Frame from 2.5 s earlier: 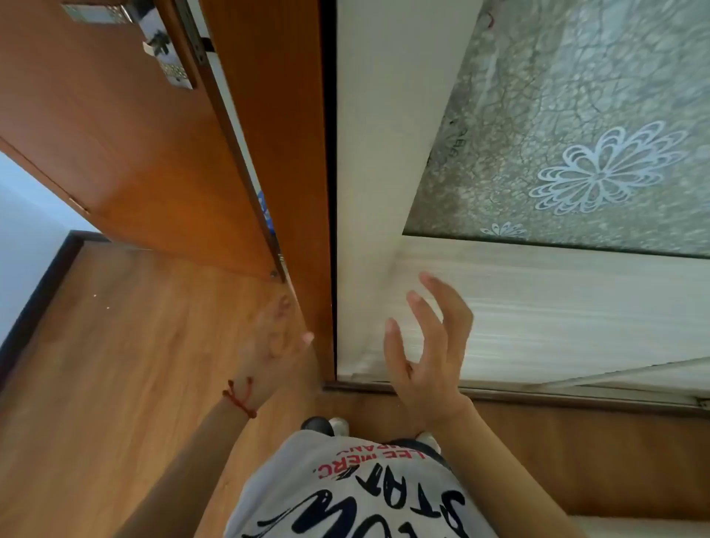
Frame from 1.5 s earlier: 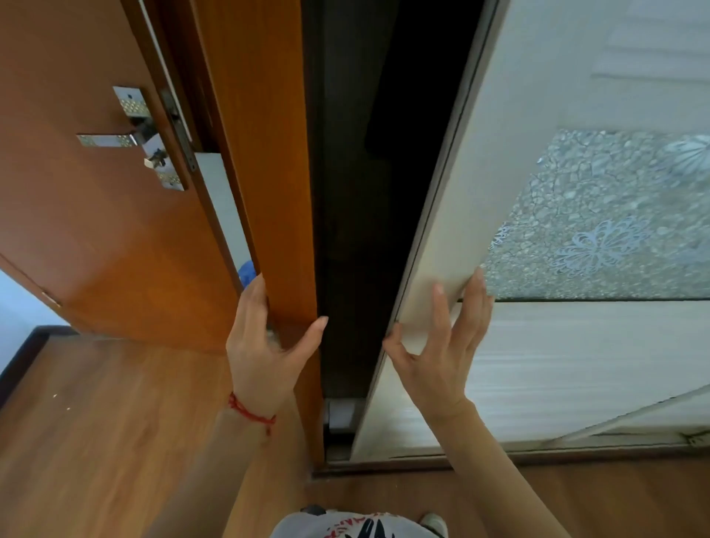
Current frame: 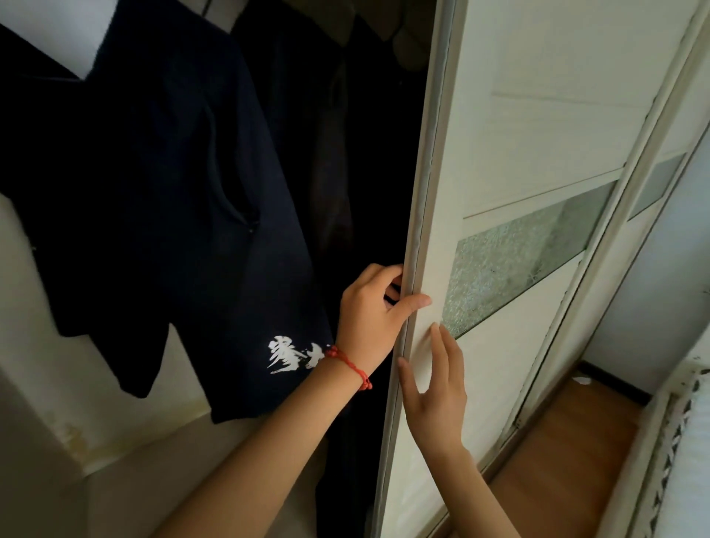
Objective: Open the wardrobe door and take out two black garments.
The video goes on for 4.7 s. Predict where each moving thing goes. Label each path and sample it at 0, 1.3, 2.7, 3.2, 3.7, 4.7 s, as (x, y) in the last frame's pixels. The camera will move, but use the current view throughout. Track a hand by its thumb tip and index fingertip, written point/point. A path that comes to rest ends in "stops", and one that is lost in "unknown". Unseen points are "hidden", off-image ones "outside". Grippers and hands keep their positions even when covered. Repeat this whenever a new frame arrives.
white sliding wardrobe door: (521, 261) (582, 210) (593, 74) stops
black pants on purple hanger: (305, 166) (305, 166) (332, 160) (328, 157) (361, 257) (306, 478)
black T-shirt on blue hanger: (383, 177) (383, 177) (391, 171) (391, 166) (442, 239) (368, 407)
left hand: (426, 295)/(414, 272) (493, 157)/(478, 150) (293, 0)/(290, 12) outside (346, 111)/(354, 126) (275, 399)/(286, 389)
right hand: (405, 351)/(431, 322) (465, 228)/(470, 199) (356, 25)/(375, 25) (378, 9)/(383, 25) (424, 150)/(445, 173) (363, 349)/(367, 361)

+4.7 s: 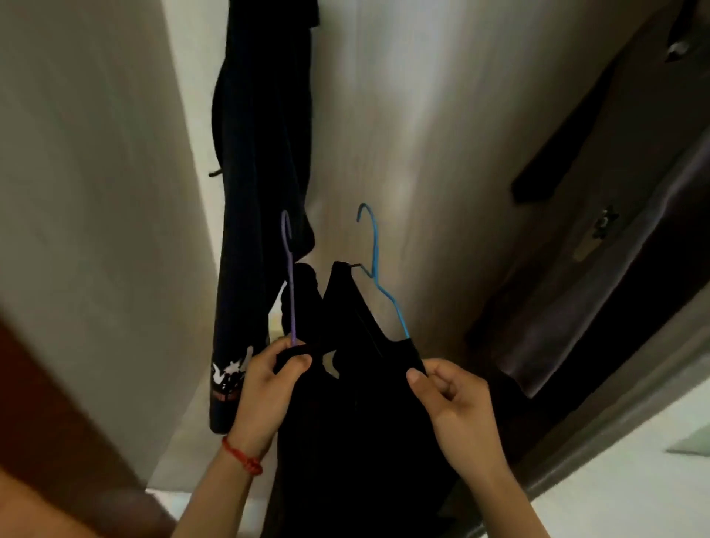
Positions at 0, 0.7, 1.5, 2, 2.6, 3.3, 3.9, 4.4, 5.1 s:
black pants on purple hanger: (305, 444) outside outside hidden hidden hidden hidden hidden hidden
black T-shirt on blue hanger: (377, 433) outside outside hidden hidden hidden hidden hidden hidden
left hand: (306, 357)/(317, 355) outside unknown
right hand: (409, 372)/(401, 387) outside/(297, 521) outside unknown

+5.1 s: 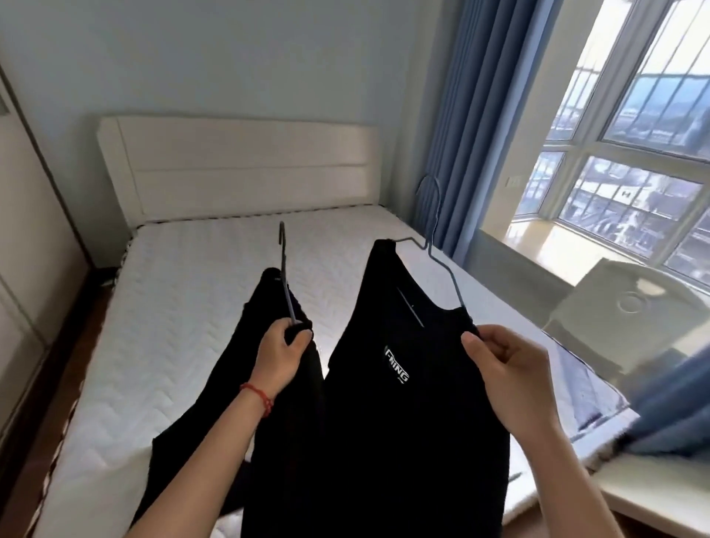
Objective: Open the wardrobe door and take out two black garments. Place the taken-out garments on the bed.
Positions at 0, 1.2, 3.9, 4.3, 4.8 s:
black pants on purple hanger: (272, 444) outside (80, 533) stops
black T-shirt on blue hanger: (410, 433) (224, 466) (86, 485) stops
left hand: (308, 329)/(306, 326) (88, 476)/(86, 472) unknown
right hand: (460, 332)/(455, 347) (147, 460)/(143, 470) outside outside outside

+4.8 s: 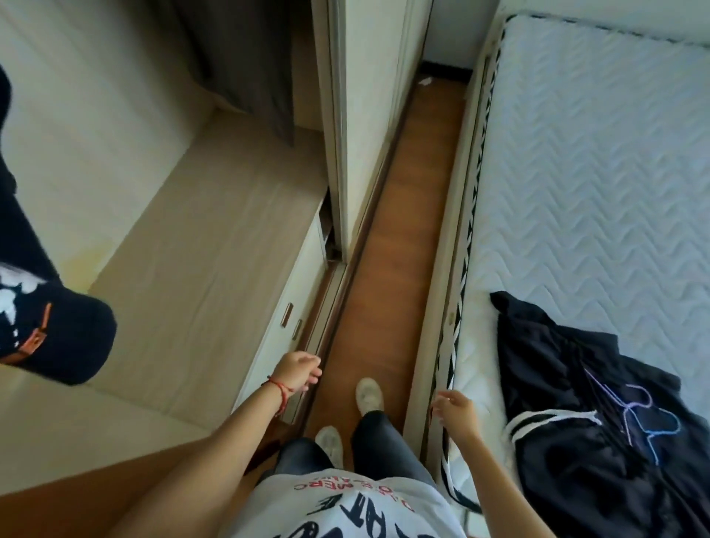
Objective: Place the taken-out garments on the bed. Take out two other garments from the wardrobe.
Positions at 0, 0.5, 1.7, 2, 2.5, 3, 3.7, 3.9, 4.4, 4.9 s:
navy shorts with white print on purple hanger: (39, 288) (39, 288) (39, 288) (39, 288) (39, 288) outside outside (8, 118) (169, 270) (147, 309)
gray T-shirt on blue hanger: (244, 55) (244, 55) outside outside outside outside outside outside (276, 124) (224, 122)
left hand: (317, 357)/(320, 362) (277, 265)/(284, 261) unknown
right hand: (436, 404)/(432, 397) (374, 223)/(367, 220) outside outside unknown

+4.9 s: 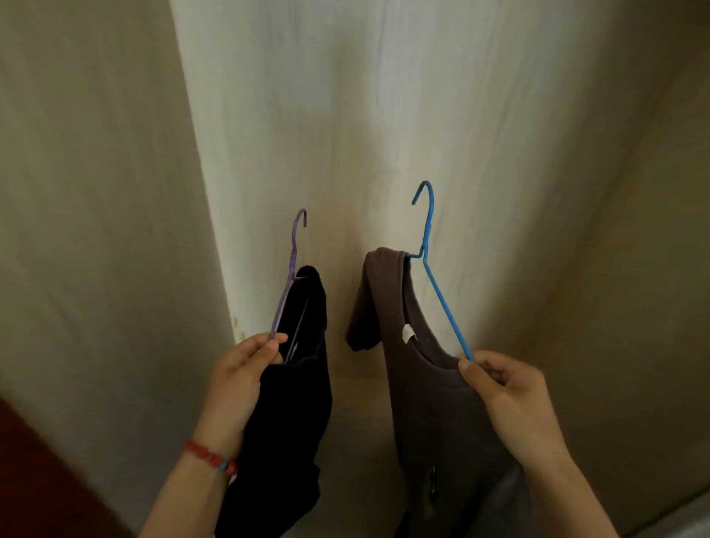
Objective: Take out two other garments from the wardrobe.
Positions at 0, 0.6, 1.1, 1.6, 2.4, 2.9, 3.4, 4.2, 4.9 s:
navy shorts with white print on purple hanger: (283, 433) outside hidden hidden hidden hidden hidden hidden hidden
gray T-shirt on blue hanger: (449, 438) (491, 536) outside outside outside hidden hidden hidden hidden
left hand: (277, 339)/(291, 335) outside unknown
right hand: (456, 357)/(443, 367) (424, 434)/(433, 455) outside outside unknown

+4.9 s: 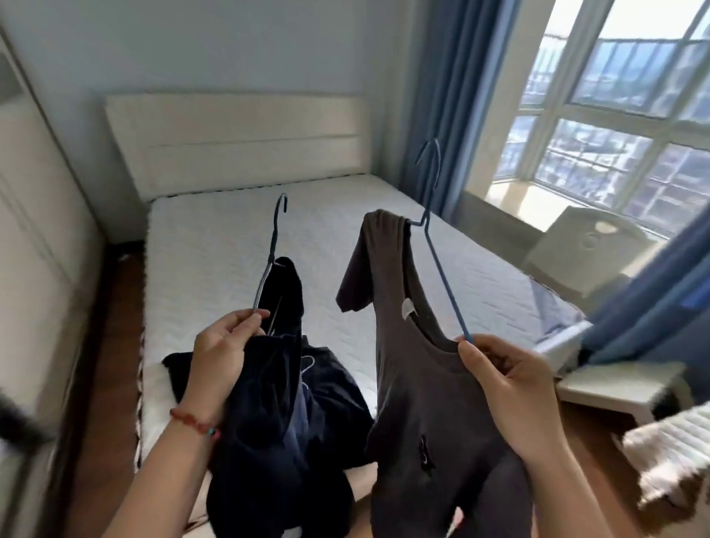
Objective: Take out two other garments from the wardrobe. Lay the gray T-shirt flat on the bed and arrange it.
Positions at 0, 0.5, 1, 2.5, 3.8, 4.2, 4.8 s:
navy shorts with white print on purple hanger: (261, 433) (257, 378) (295, 373) hidden hidden hidden hidden
gray T-shirt on blue hanger: (433, 416) (352, 322) (376, 294) (641, 242) (664, 209) (660, 220) (575, 249)
left hand: (257, 313)/(270, 312) (256, 299)/(261, 299) (306, 333)/(309, 334) (623, 141)/(617, 145) (632, 138)/(622, 143) (615, 150)/(600, 155) (525, 221)/(528, 222)
right hand: (455, 343)/(445, 345) (371, 278)/(362, 282) (411, 270)/(402, 262) outside outside outside (591, 211)/(599, 214)

